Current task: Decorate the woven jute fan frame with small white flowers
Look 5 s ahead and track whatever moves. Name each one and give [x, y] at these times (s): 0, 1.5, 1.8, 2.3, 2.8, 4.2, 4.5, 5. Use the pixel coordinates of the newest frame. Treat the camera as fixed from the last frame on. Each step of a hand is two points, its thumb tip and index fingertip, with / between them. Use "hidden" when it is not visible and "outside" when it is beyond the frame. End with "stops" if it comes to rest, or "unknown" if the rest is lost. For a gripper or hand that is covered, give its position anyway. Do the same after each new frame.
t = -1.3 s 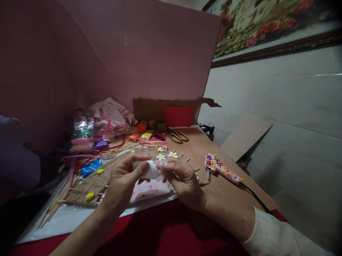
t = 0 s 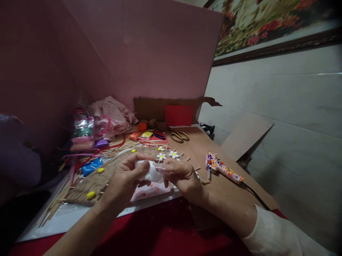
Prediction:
left hand: [152, 161]/[151, 162] [152, 163]/[150, 163] [151, 160]/[149, 161] [151, 160]/[149, 160] [151, 160]/[148, 160] [151, 172]/[145, 168] [152, 174]/[145, 170] [154, 174]/[145, 172]
right hand: [163, 174]/[155, 170] [162, 177]/[154, 178] [165, 174]/[156, 175] [164, 173]/[156, 178] [166, 175]/[152, 174] [174, 179]/[165, 172] stops

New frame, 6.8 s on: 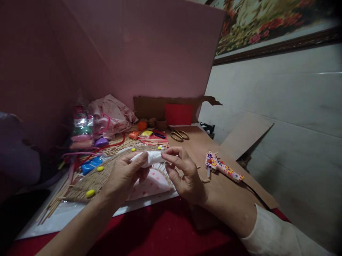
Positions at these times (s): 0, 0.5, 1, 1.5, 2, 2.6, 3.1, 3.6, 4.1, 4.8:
small plastic packet of white clay: [151, 158] [150, 159] [150, 160] [150, 162] [152, 162] [153, 164] [153, 162] [151, 167] [153, 164] [153, 165]
left hand: [149, 154]/[151, 161] [149, 154]/[147, 160] [150, 154]/[145, 161] [149, 155]/[146, 162] [149, 157]/[149, 159] [152, 161]/[153, 161] [149, 160]/[148, 160] [151, 163]/[146, 162] [156, 163]/[153, 161] [155, 164]/[155, 162]
right hand: [169, 168]/[160, 156] [166, 170]/[163, 161] [166, 171]/[158, 163] [165, 172]/[156, 162] [166, 171]/[159, 160] [164, 175]/[158, 160] [165, 165]/[159, 159] [161, 165]/[156, 163] [163, 165]/[158, 160] [163, 170]/[159, 163]

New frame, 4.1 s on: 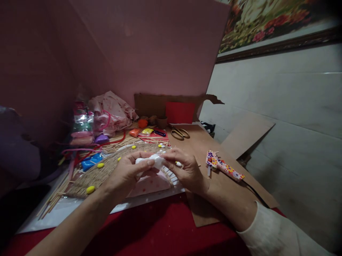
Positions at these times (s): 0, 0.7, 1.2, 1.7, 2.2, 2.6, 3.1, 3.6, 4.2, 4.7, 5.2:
small plastic packet of white clay: [154, 161] [154, 162] [153, 167] [153, 169] [155, 166] [155, 165] [158, 168] [155, 162] [157, 165] [157, 167] [145, 160]
left hand: [156, 161]/[154, 159] [155, 162]/[156, 159] [157, 163]/[155, 162] [157, 168]/[150, 166] [162, 171]/[161, 160] [159, 169]/[158, 167] [161, 173]/[157, 173] [157, 164]/[152, 161] [151, 165]/[157, 161] [151, 167]/[157, 166] [149, 164]/[149, 161]
right hand: [164, 163]/[158, 158] [164, 168]/[160, 161] [169, 162]/[162, 161] [159, 182]/[160, 165] [162, 163]/[164, 161] [163, 163]/[164, 164] [156, 174]/[160, 166] [167, 156]/[169, 156] [160, 164]/[164, 159] [158, 167]/[163, 164] [178, 145]/[181, 147]

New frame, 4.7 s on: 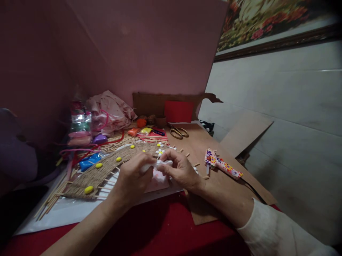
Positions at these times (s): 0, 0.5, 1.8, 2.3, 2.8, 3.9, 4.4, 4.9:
small plastic packet of white clay: [156, 166] [144, 160] [191, 205] [181, 169] [156, 161] [156, 157] [158, 161] [157, 161]
left hand: [149, 166]/[156, 165] [148, 163]/[147, 160] [162, 206]/[178, 194] [179, 170]/[186, 177] [155, 160]/[158, 156] [149, 156]/[149, 154] [155, 161]/[155, 162] [152, 162]/[154, 164]
right hand: [157, 166]/[162, 163] [177, 144]/[180, 146] [165, 156]/[165, 162] [169, 152]/[165, 153] [165, 156]/[160, 155] [164, 157]/[165, 157] [164, 162]/[161, 163] [164, 163]/[164, 168]

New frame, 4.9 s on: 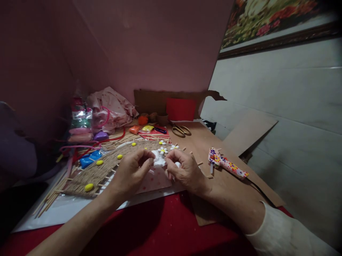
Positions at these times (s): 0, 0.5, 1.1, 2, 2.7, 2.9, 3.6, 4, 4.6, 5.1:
small plastic packet of white clay: [159, 159] [159, 158] [160, 167] [163, 166] [163, 162] [164, 161] [163, 163] [164, 161] [162, 167] [162, 165]
left hand: [154, 159]/[155, 161] [156, 157]/[155, 159] [160, 165]/[157, 163] [157, 167]/[164, 166] [159, 168]/[162, 170] [162, 169]/[167, 165] [163, 169]/[161, 174] [161, 169]/[163, 164] [160, 164]/[159, 161] [163, 168]/[162, 157]
right hand: [166, 161]/[166, 166] [166, 160]/[166, 165] [165, 161]/[167, 169] [165, 162]/[168, 168] [167, 159]/[169, 165] [167, 157]/[169, 164] [168, 159]/[168, 165] [167, 157]/[169, 164] [168, 162]/[164, 153] [169, 161]/[170, 160]

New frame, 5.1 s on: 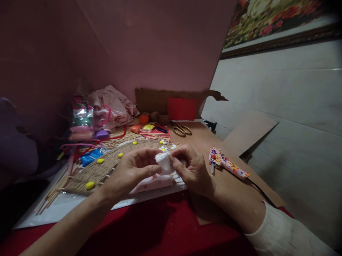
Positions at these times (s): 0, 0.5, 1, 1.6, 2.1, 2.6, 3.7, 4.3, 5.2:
small plastic packet of white clay: [164, 164] [163, 166] [164, 173] [160, 173] [161, 172] [161, 170] [164, 167] [162, 166] [144, 144]
left hand: [165, 167]/[164, 156] [163, 165]/[154, 162] [164, 166]/[161, 159] [162, 163]/[159, 159] [157, 163]/[159, 166] [157, 167]/[158, 170] [162, 163]/[160, 167] [160, 162]/[160, 162] [144, 140]/[145, 137]
right hand: [171, 160]/[172, 159] [171, 162]/[171, 161] [171, 163]/[171, 163] [168, 173]/[164, 176] [168, 168]/[167, 166] [166, 171]/[163, 173] [171, 170]/[166, 172] [172, 174]/[168, 174] [151, 143]/[146, 145]

